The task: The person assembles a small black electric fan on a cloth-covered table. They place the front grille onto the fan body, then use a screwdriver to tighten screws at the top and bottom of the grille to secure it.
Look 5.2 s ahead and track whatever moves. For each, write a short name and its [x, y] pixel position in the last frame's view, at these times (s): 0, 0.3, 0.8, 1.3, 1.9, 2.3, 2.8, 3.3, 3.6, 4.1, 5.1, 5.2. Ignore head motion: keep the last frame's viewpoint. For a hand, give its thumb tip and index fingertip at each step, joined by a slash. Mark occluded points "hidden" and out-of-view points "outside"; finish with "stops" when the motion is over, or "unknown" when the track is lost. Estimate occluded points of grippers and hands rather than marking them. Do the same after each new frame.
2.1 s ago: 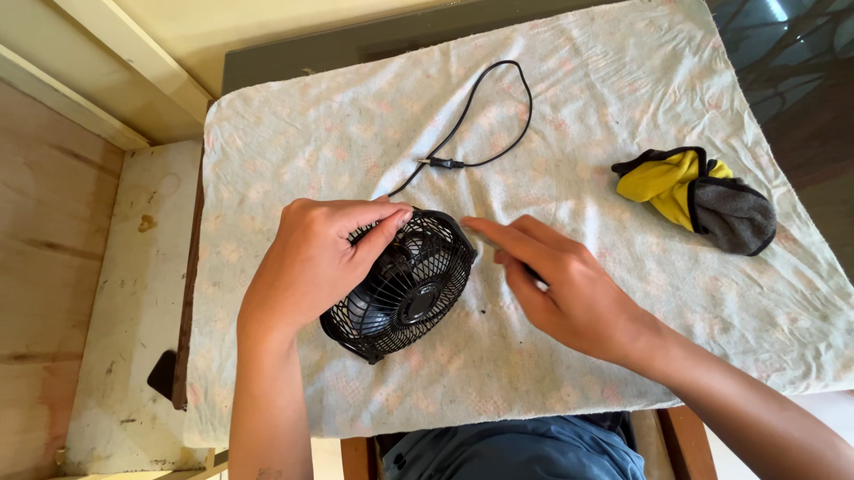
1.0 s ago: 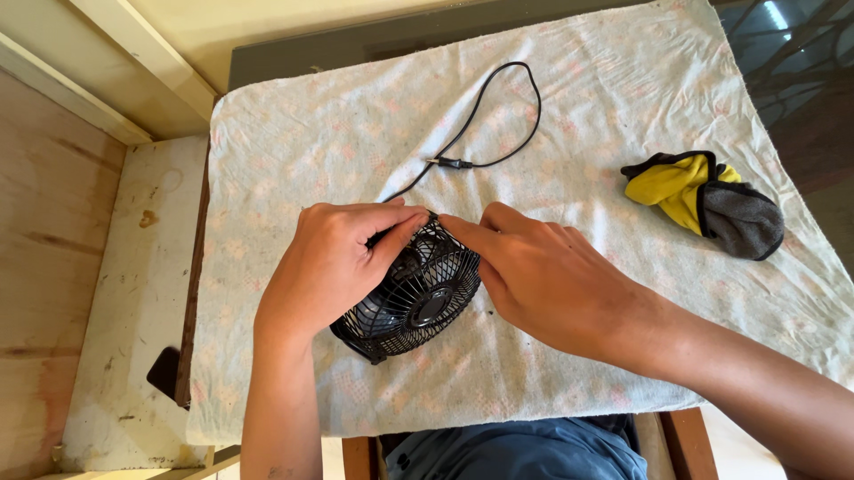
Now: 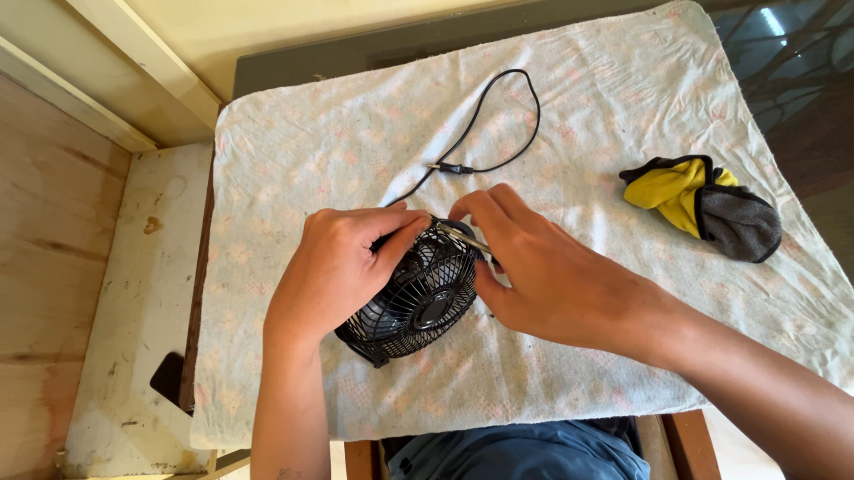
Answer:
black-handled screwdriver: [490, 253] [493, 261] [472, 251] [483, 262] [495, 269] [471, 249] [492, 259] [494, 268] [494, 266] [490, 263] [464, 245] [463, 244]
right hand: [476, 269]/[457, 218] [495, 278]/[461, 233] [530, 299]/[486, 260] [495, 274]/[484, 249] [485, 280]/[489, 244] [534, 286]/[487, 248] [492, 272]/[488, 251] [497, 242]/[469, 267] [491, 290]/[482, 244] [496, 285]/[479, 247] [504, 282]/[476, 248] [533, 285]/[482, 245]

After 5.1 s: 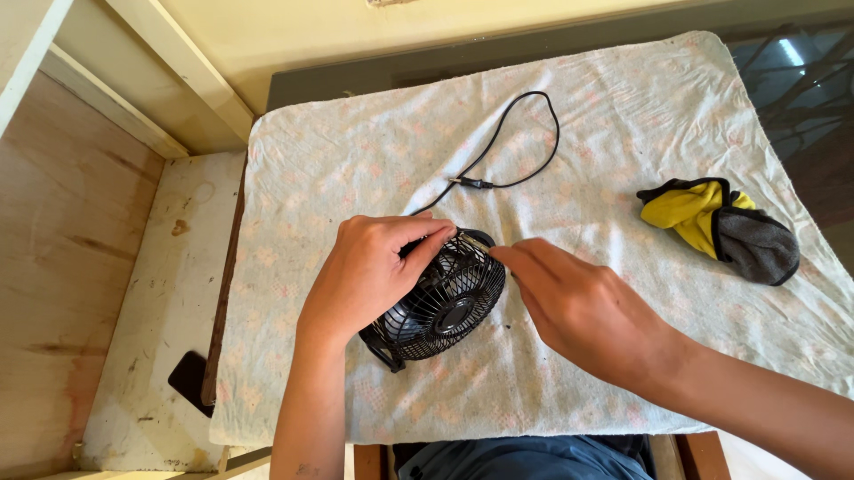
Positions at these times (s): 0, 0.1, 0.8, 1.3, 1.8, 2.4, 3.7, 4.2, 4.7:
black-handled screwdriver: [486, 249] [484, 249] [509, 265] [515, 272] [485, 251] [483, 252] [506, 268] [483, 254] [507, 261]
right hand: [524, 286]/[498, 253] [551, 291]/[503, 250] [524, 275]/[498, 261] [500, 292]/[501, 247] [561, 303]/[508, 255] [516, 298]/[497, 253] [542, 307]/[493, 250] [501, 294]/[488, 248] [502, 274]/[490, 248]

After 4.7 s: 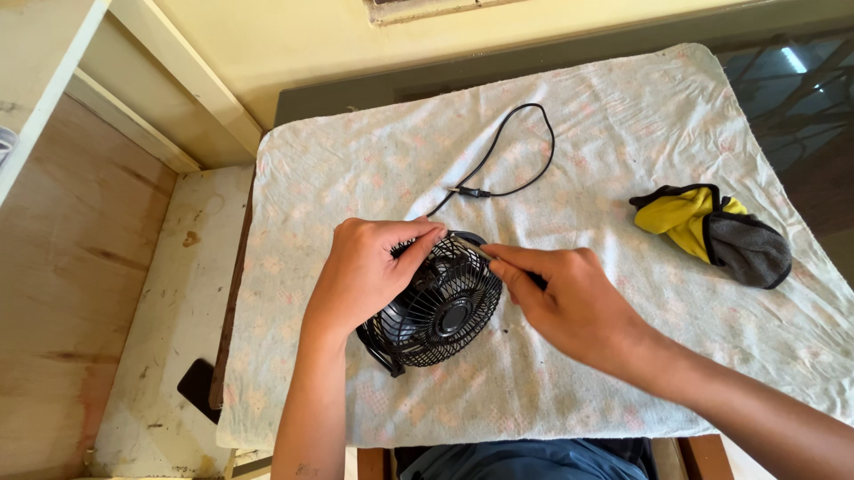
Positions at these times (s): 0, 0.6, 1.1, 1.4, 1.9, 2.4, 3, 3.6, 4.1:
black-handled screwdriver: [502, 263] [519, 287] [475, 324] [477, 328] [479, 331] [495, 334] [524, 299] [510, 250] [595, 258]
left hand: [433, 238]/[435, 229] [434, 235]/[434, 225] [426, 236]/[430, 226] [344, 262]/[395, 237] [372, 329]/[379, 279] [366, 326]/[373, 285] [371, 335]/[372, 301] [402, 338]/[393, 306] [407, 335]/[386, 308]
right hand: [497, 275]/[486, 251] [468, 330]/[508, 261] [440, 370]/[483, 252] [438, 372]/[485, 254] [438, 370]/[488, 254] [445, 361]/[515, 252] [481, 313]/[499, 261] [475, 273]/[476, 228] [565, 278]/[567, 260]

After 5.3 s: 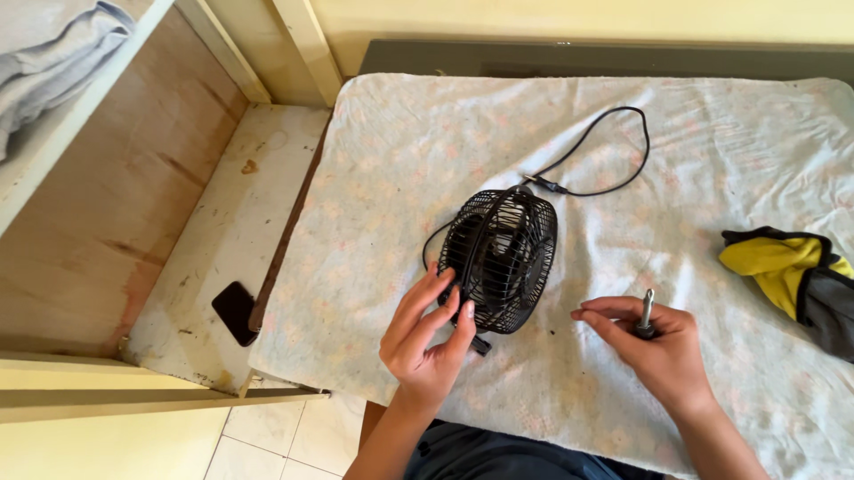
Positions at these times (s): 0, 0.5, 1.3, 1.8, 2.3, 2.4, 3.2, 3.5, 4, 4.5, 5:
black-handled screwdriver: [645, 324] [593, 308] [521, 284] [495, 274] [481, 251] [483, 254] [491, 277] [488, 274] [477, 245] [470, 251] [481, 238]
tiny metal screw: [576, 311] [513, 315] hidden hidden hidden hidden hidden hidden hidden hidden hidden
left hand: [469, 301]/[460, 296] [467, 298]/[458, 285] [464, 297]/[456, 285] [476, 304]/[460, 285] [469, 296]/[460, 286] [468, 296]/[459, 286] [469, 298]/[459, 293] [466, 295]/[459, 289] [470, 297]/[461, 287] [472, 297]/[464, 285] [470, 297]/[456, 276]
right hand: [595, 321]/[587, 309] [534, 318]/[526, 308] [499, 299]/[476, 288] [483, 296]/[463, 285] [473, 297]/[456, 261] [471, 300]/[458, 268] [467, 302]/[459, 279] [466, 298]/[466, 276] [454, 295]/[443, 254] [468, 294]/[473, 272] [466, 291]/[476, 266]

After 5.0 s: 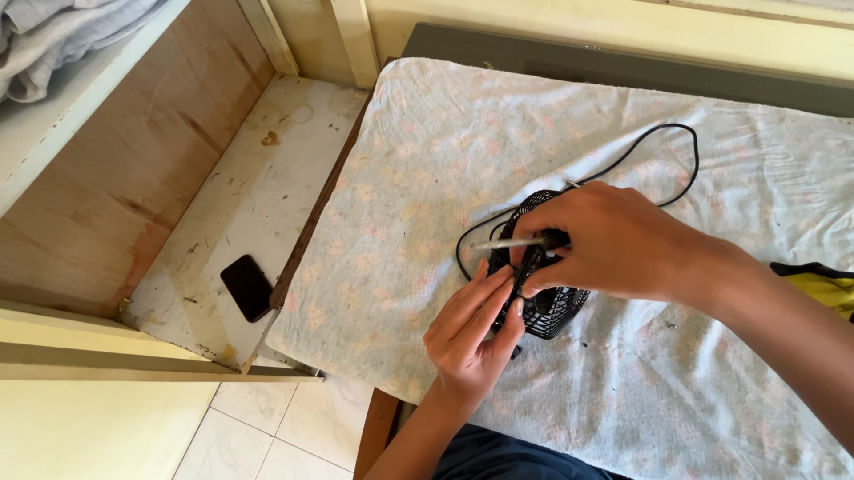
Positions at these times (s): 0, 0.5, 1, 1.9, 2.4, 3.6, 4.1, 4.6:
black-handled screwdriver: [540, 240] [543, 237] [540, 248] [545, 253] [582, 318] stops
right hand: [520, 294]/[531, 268] [533, 290]/[529, 255] [523, 302]/[538, 274] [524, 295]/[517, 247] [584, 343]/[565, 300] [589, 342]/[565, 302] [586, 351]/[569, 313] [596, 312]/[557, 310]

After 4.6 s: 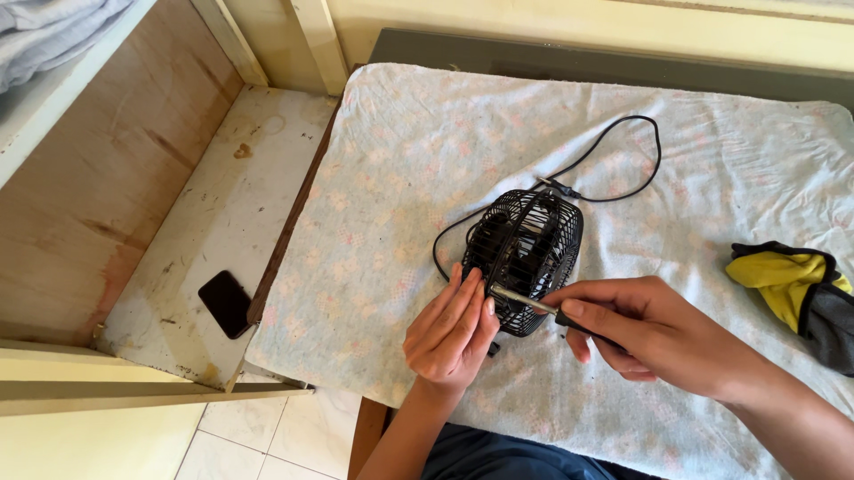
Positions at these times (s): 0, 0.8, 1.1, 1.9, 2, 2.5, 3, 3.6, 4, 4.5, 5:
black-handled screwdriver: [560, 316] [531, 309] [552, 319] [540, 309] [555, 315] [532, 306] [553, 320] stops
right hand: [571, 305]/[535, 305] [583, 348]/[535, 303] [562, 322]/[533, 309] [599, 345]/[547, 300] [607, 344]/[543, 308] [569, 345]/[544, 307] [568, 317]/[539, 306] [555, 361]/[541, 306] [616, 350]/[549, 311] [563, 352]/[547, 307] [570, 313]/[542, 330]

